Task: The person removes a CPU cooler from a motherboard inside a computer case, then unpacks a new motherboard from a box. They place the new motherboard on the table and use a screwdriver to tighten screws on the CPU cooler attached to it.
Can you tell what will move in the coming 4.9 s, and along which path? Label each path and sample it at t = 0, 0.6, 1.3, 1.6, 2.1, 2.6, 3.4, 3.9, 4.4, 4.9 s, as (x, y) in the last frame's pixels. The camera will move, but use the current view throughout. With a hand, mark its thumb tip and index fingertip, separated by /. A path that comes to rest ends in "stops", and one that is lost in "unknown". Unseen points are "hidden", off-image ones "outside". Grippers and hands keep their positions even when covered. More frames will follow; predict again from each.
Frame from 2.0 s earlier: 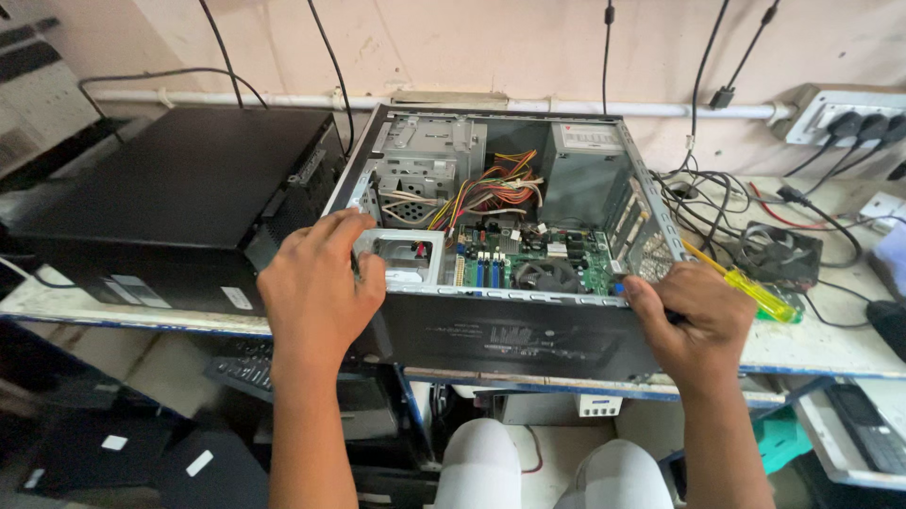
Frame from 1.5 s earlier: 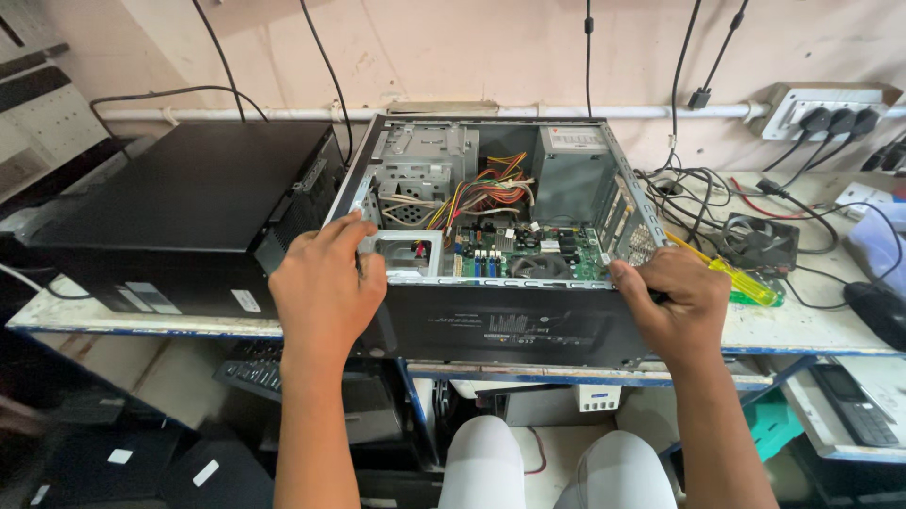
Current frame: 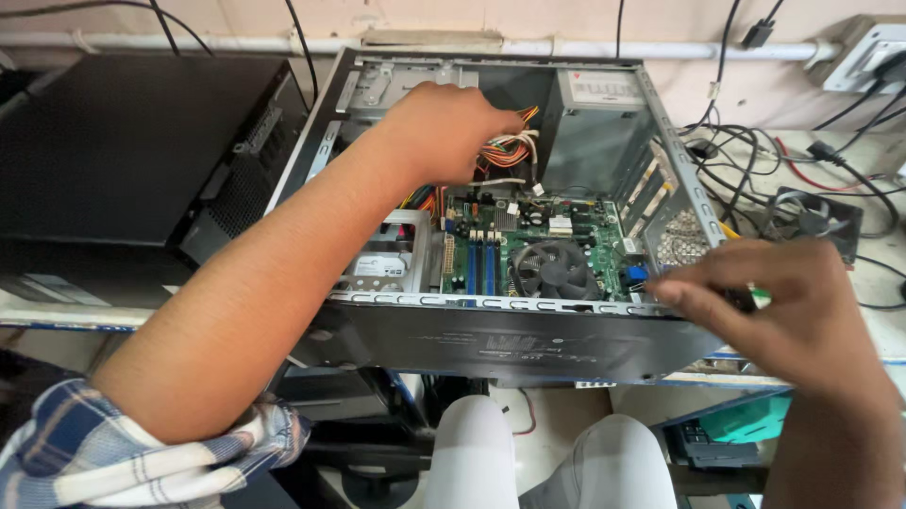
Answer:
green motherboard with CPU cooler: (535, 252) (535, 252) (557, 248) stops
VGA cable with blue plug: hidden hidden hidden hidden hidden (684, 281) (684, 281) (679, 274) (670, 260) (670, 260)
black USB cable: hidden hidden hidden hidden hidden (696, 311) (711, 306) (700, 361) (700, 361) hidden
left hand: (459, 165)/(512, 129) (537, 303)/(555, 221) (533, 313)/(550, 233) (531, 311)/(551, 229) (535, 242)/(535, 192) (521, 229)/(495, 205) (506, 224)/(479, 203) (506, 229)/(483, 205) (510, 228)/(484, 205) (514, 225)/(487, 203)
right hand: (667, 297)/(669, 285) (616, 137)/(596, 102) (592, 146)/(580, 110) (591, 139)/(578, 107) (752, 156)/(736, 158) (693, 330)/(693, 307) (717, 320)/(726, 303) (711, 293)/(705, 282) (687, 329)/(682, 304) (668, 322)/(668, 301)

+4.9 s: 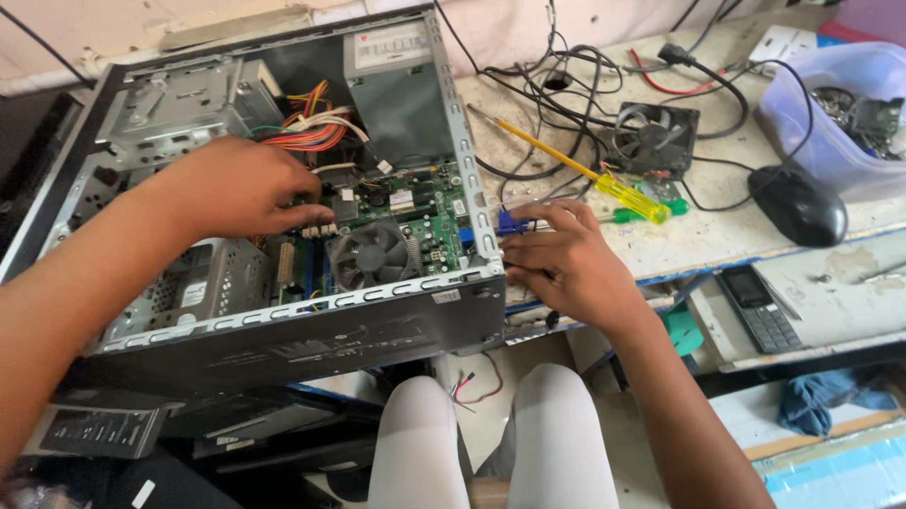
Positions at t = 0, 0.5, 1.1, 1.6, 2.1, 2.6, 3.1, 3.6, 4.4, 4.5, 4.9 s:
green motherboard with CPU cooler: (374, 236) (374, 236) (392, 248) (410, 249) (419, 231) (406, 260) (406, 260) (378, 267) (320, 251) (320, 251) (361, 231)
left hand: (324, 223)/(300, 205) (357, 249)/(339, 215) (377, 295)/(352, 248) (378, 277)/(369, 239) (388, 234)/(379, 217) (333, 235)/(319, 199) (293, 188)/(280, 140) (276, 173)/(275, 140) (259, 173)/(272, 128) (271, 176)/(287, 135) (368, 315)/(365, 227)
right hand: (509, 279)/(505, 257) (552, 183)/(538, 174) (502, 218)/(508, 213) (507, 224)/(505, 206) (516, 214)/(505, 181) (490, 207)/(485, 159) (420, 280)/(396, 193) (398, 309)/(374, 246) (316, 104)/(315, 91) (330, 95)/(324, 80) (357, 88)/(352, 74)

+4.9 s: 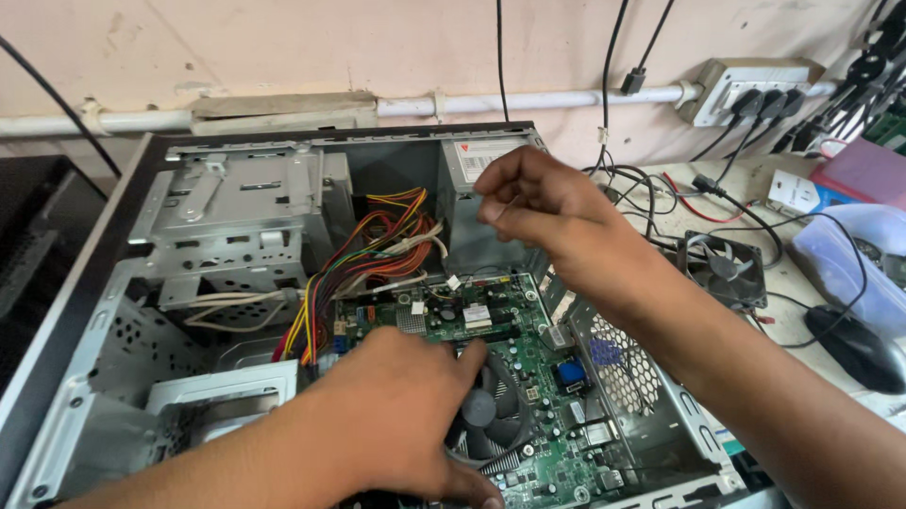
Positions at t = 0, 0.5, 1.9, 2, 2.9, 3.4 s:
green motherboard with CPU cooler: (478, 389) (439, 402) (443, 446) stops
green-handled screwdriver: hidden hidden (738, 370) (793, 360) (600, 244) (586, 245)
left hand: outside/(452, 369) (474, 490)/(437, 376) (419, 386)/(408, 335) (418, 390)/(410, 338) (425, 381)/(401, 342) (422, 379)/(399, 336)
right hand: (493, 219)/(481, 199) (469, 229)/(458, 214) (781, 385)/(801, 328) (845, 365)/(875, 325) (627, 192)/(628, 151) (609, 198)/(609, 166)

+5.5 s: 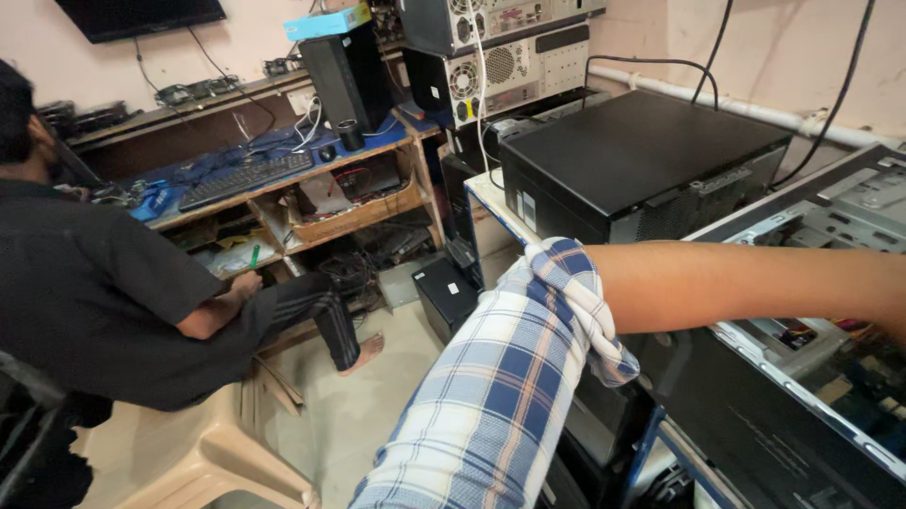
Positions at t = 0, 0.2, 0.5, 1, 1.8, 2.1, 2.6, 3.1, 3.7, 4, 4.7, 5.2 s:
right hand: (672, 253)/(679, 238) outside outside outside outside outside outside outside unknown

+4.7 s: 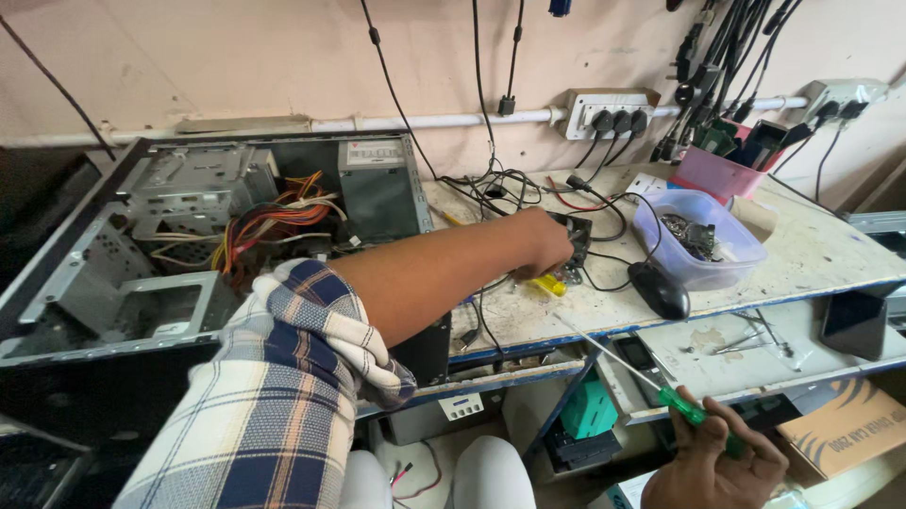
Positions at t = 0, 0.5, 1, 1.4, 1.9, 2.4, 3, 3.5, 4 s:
green motherboard with CPU cooler: (304, 290) (304, 290) (319, 270) (296, 265) (268, 259) (259, 259) (236, 269) (257, 278) (264, 276)
green-handled screwdriver: (671, 399) (563, 334) (539, 315) (522, 309) (505, 369) stops
left hand: (515, 274)/(532, 272) (369, 247)/(362, 221) (330, 337)/(358, 280) (322, 328)/(345, 264) (269, 295)/(314, 233) (273, 299)/(315, 230) (263, 308)/(313, 247) (288, 328)/(331, 261) (297, 331)/(332, 266)
right hand: (713, 419)/(730, 433) (580, 349)/(600, 362) (553, 325)/(576, 326) (543, 312)/(564, 310) (508, 305)/(526, 307) (369, 242)/(390, 212) (358, 268)/(390, 242) (347, 243)/(333, 226) (352, 237)/(338, 221)

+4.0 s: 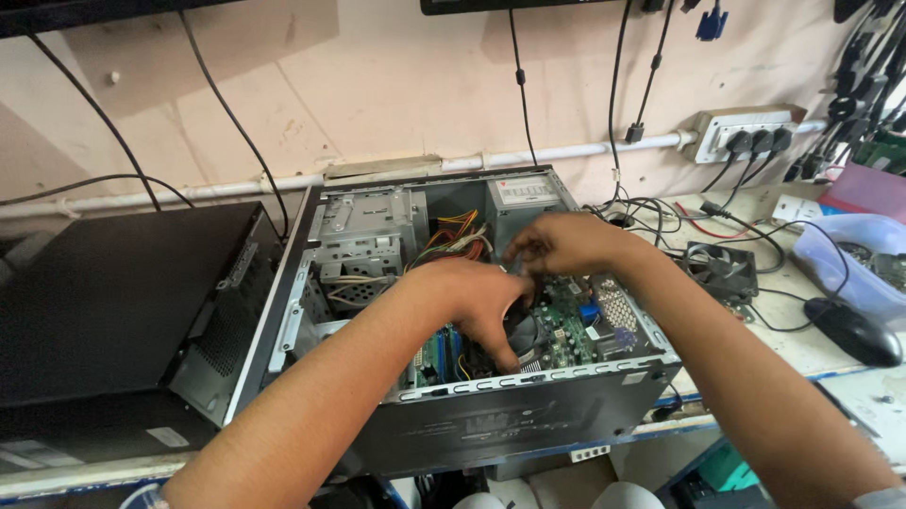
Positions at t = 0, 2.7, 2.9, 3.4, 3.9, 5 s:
green motherboard with CPU cooler: (521, 328) hidden (462, 360) stops
blue and yellow motherboard box: hidden outside outside outside outside (629, 307)
left hand: (503, 378)/(514, 308) (187, 301)/(12, 300) (236, 273)/(94, 280) (238, 272)/(150, 249) (103, 419)/outside (586, 463)/(622, 399)
right hand: (529, 278)/(508, 260) (432, 386)/(430, 338) (475, 360)/(478, 318) (502, 354)/(506, 324) (498, 350)/(508, 324) (755, 325)/(706, 248)

